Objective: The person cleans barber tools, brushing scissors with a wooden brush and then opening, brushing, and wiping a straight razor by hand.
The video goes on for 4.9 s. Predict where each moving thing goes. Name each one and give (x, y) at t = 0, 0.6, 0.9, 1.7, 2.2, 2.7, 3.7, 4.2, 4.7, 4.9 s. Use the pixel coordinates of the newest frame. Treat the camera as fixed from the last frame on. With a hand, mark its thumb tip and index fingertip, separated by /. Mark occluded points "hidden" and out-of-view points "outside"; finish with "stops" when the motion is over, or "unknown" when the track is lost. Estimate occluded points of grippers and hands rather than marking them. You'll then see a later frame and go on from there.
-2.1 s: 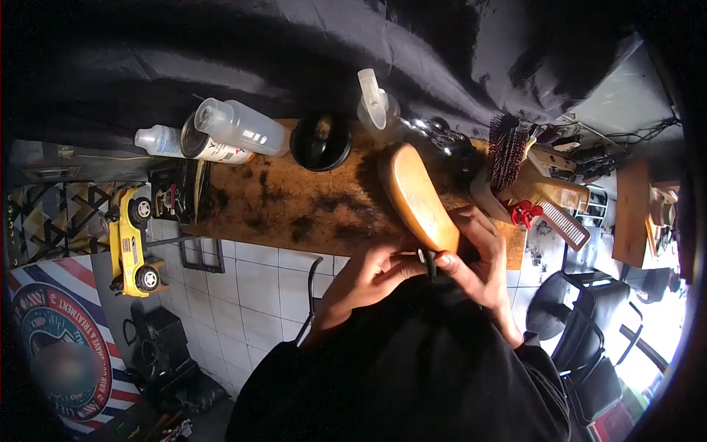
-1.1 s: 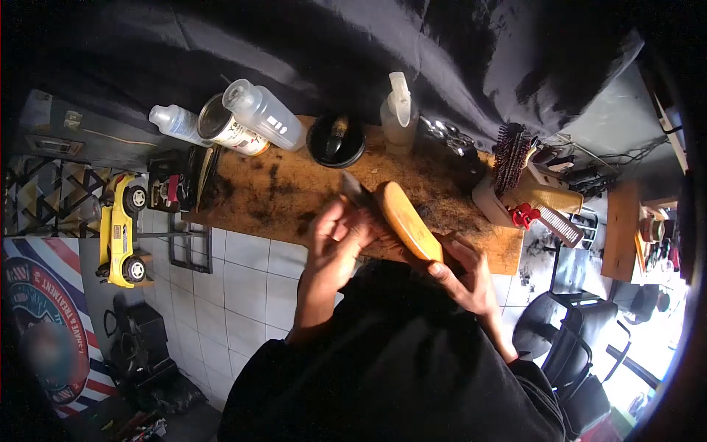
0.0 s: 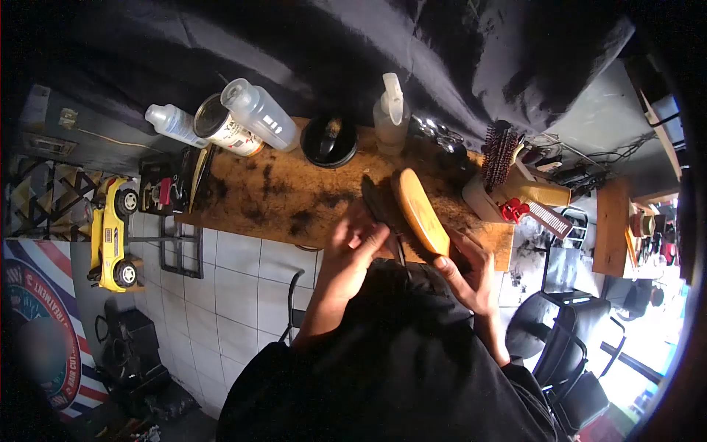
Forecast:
wooden bristle brush: (421, 213) (347, 201) (384, 192) (423, 225) (434, 202) (437, 182) (438, 209) (452, 203) (453, 188) (438, 211)
folding straight razor: (382, 218) (353, 248) (353, 257) (381, 241) (404, 241) (398, 223) (386, 184) (390, 186) (440, 233) (386, 188)
left hand: (381, 227)/(378, 206) (358, 271)/(341, 217) (352, 277)/(342, 224) (386, 244)/(384, 220) (410, 251)/(399, 221) (429, 233)/(427, 206) (405, 202)/(397, 185) (410, 205)/(403, 188) (440, 234)/(433, 213) (409, 214)/(398, 193)
right hand: (434, 261)/(443, 229) (359, 252)/(374, 208) (382, 249)/(404, 214) (441, 276)/(448, 231) (451, 260)/(461, 208) (456, 243)/(463, 191) (461, 256)/(465, 209) (470, 255)/(476, 205) (462, 245)/(475, 197) (460, 258)/(467, 209)

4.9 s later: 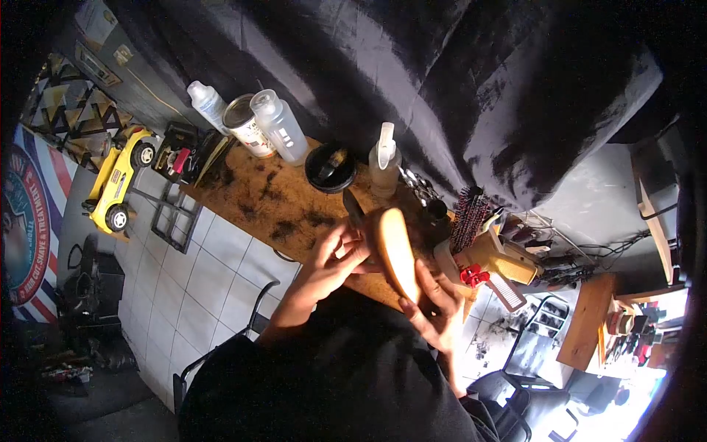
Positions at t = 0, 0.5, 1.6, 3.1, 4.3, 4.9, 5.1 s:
wooden bristle brush: (397, 253) (403, 247) (444, 226) (431, 237) (441, 239) (414, 248) (447, 234)
folding straight razor: (359, 221) (369, 234) (406, 271) (379, 270) (390, 275) (379, 285) (390, 276)
left hand: (371, 249)/(370, 229) (375, 254)/(377, 233) (399, 281)/(403, 270) (380, 253)/(388, 272) (395, 261)/(395, 283) (392, 269)/(404, 275) (393, 261)/(408, 264)
right hand: (405, 302)/(423, 259) (405, 300)/(425, 258) (425, 280)/(455, 244) (426, 296)/(450, 258) (432, 295)/(460, 258) (415, 304)/(439, 265) (433, 289)/(464, 254)

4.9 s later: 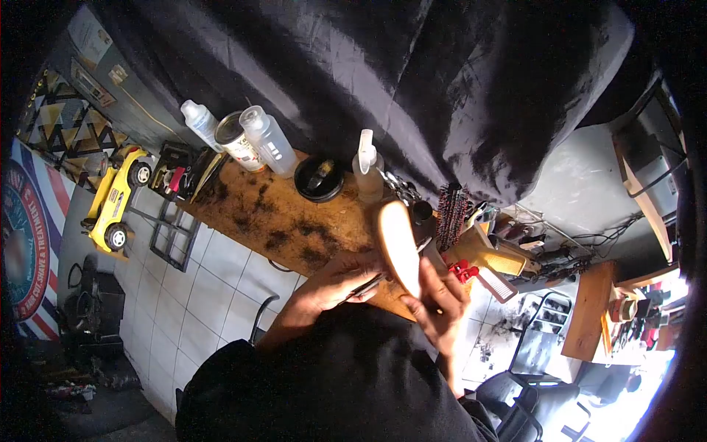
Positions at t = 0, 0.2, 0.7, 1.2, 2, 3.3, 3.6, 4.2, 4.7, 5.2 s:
wooden bristle brush: (399, 246) (431, 231) (400, 239) (351, 289) (354, 287) (356, 282) (435, 231) (363, 265) (367, 263) (399, 246)
folding straight razor: (368, 285) (377, 276) (372, 274) (392, 255) (390, 257) (392, 252) (387, 274) (385, 241) (382, 242) (370, 276)
left hand: (379, 269)/(392, 274) (379, 260)/(395, 263) (373, 260)/(386, 251) (378, 271)/(390, 254) (367, 252)/(382, 262) (375, 260)/(387, 248) (384, 265)/(398, 256) (363, 254)/(375, 246) (359, 251)/(370, 241) (363, 254)/(378, 246)
right hand: (404, 301)/(424, 261) (421, 286)/(448, 249) (405, 293)/(426, 253) (380, 330)/(382, 287) (382, 327)/(388, 287) (381, 321)/(388, 282) (424, 287)/(451, 252) (385, 312)/(395, 272) (388, 311)/(398, 271) (404, 301)/(422, 259)

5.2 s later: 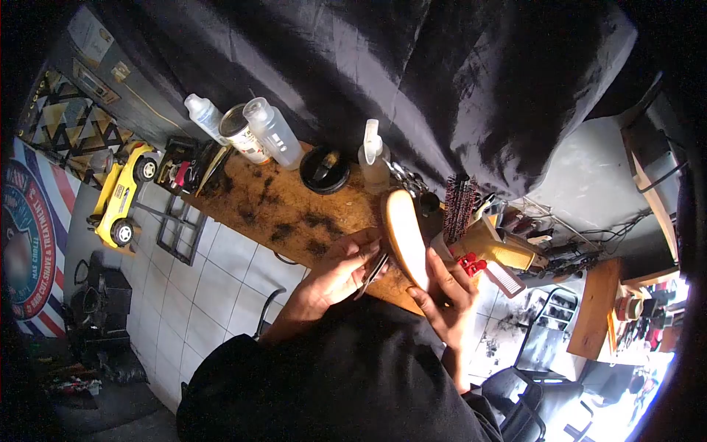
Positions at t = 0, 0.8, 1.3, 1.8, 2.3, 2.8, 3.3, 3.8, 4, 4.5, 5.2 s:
wooden bristle brush: (405, 239) (380, 263) (391, 250) (395, 250) (410, 237) (403, 238) (376, 254) (396, 255) (405, 233) (379, 264) (460, 232)
folding straight razor: (376, 269) (384, 221) (396, 221) (378, 263) (385, 244) (374, 222) (348, 198) (362, 204) (382, 232) (373, 215) (400, 267)
left hand: (369, 247)/(385, 238) (364, 239)/(376, 231) (360, 235)/(376, 226) (376, 253)/(389, 234) (377, 244)/(386, 236) (365, 231)/(375, 208) (343, 214)/(353, 193) (343, 215)/(362, 203) (364, 233)/(380, 219) (363, 237)/(373, 217) (390, 276)/(400, 260)
right hand: (410, 294)/(430, 252) (399, 311)/(409, 271) (401, 302)/(418, 261) (402, 300)/(422, 257) (411, 291)/(432, 250) (407, 291)/(425, 248) (400, 301)/(406, 258) (407, 305)/(418, 262) (410, 287)/(428, 244) (401, 309)/(408, 268) (416, 273)/(439, 255)

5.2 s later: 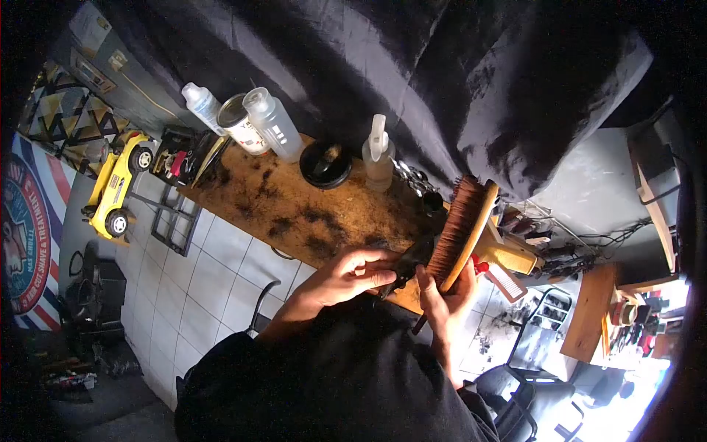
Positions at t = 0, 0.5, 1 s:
wooden bristle brush: (464, 234) (496, 233) (399, 259)
folding straight razor: (402, 267) (381, 253) (353, 220)
left hand: (393, 277)/(402, 260) (385, 285)/(395, 266) (365, 257)/(374, 239)
right hand: (418, 274)/(442, 256) (445, 263)/(465, 249) (400, 296)/(424, 273)

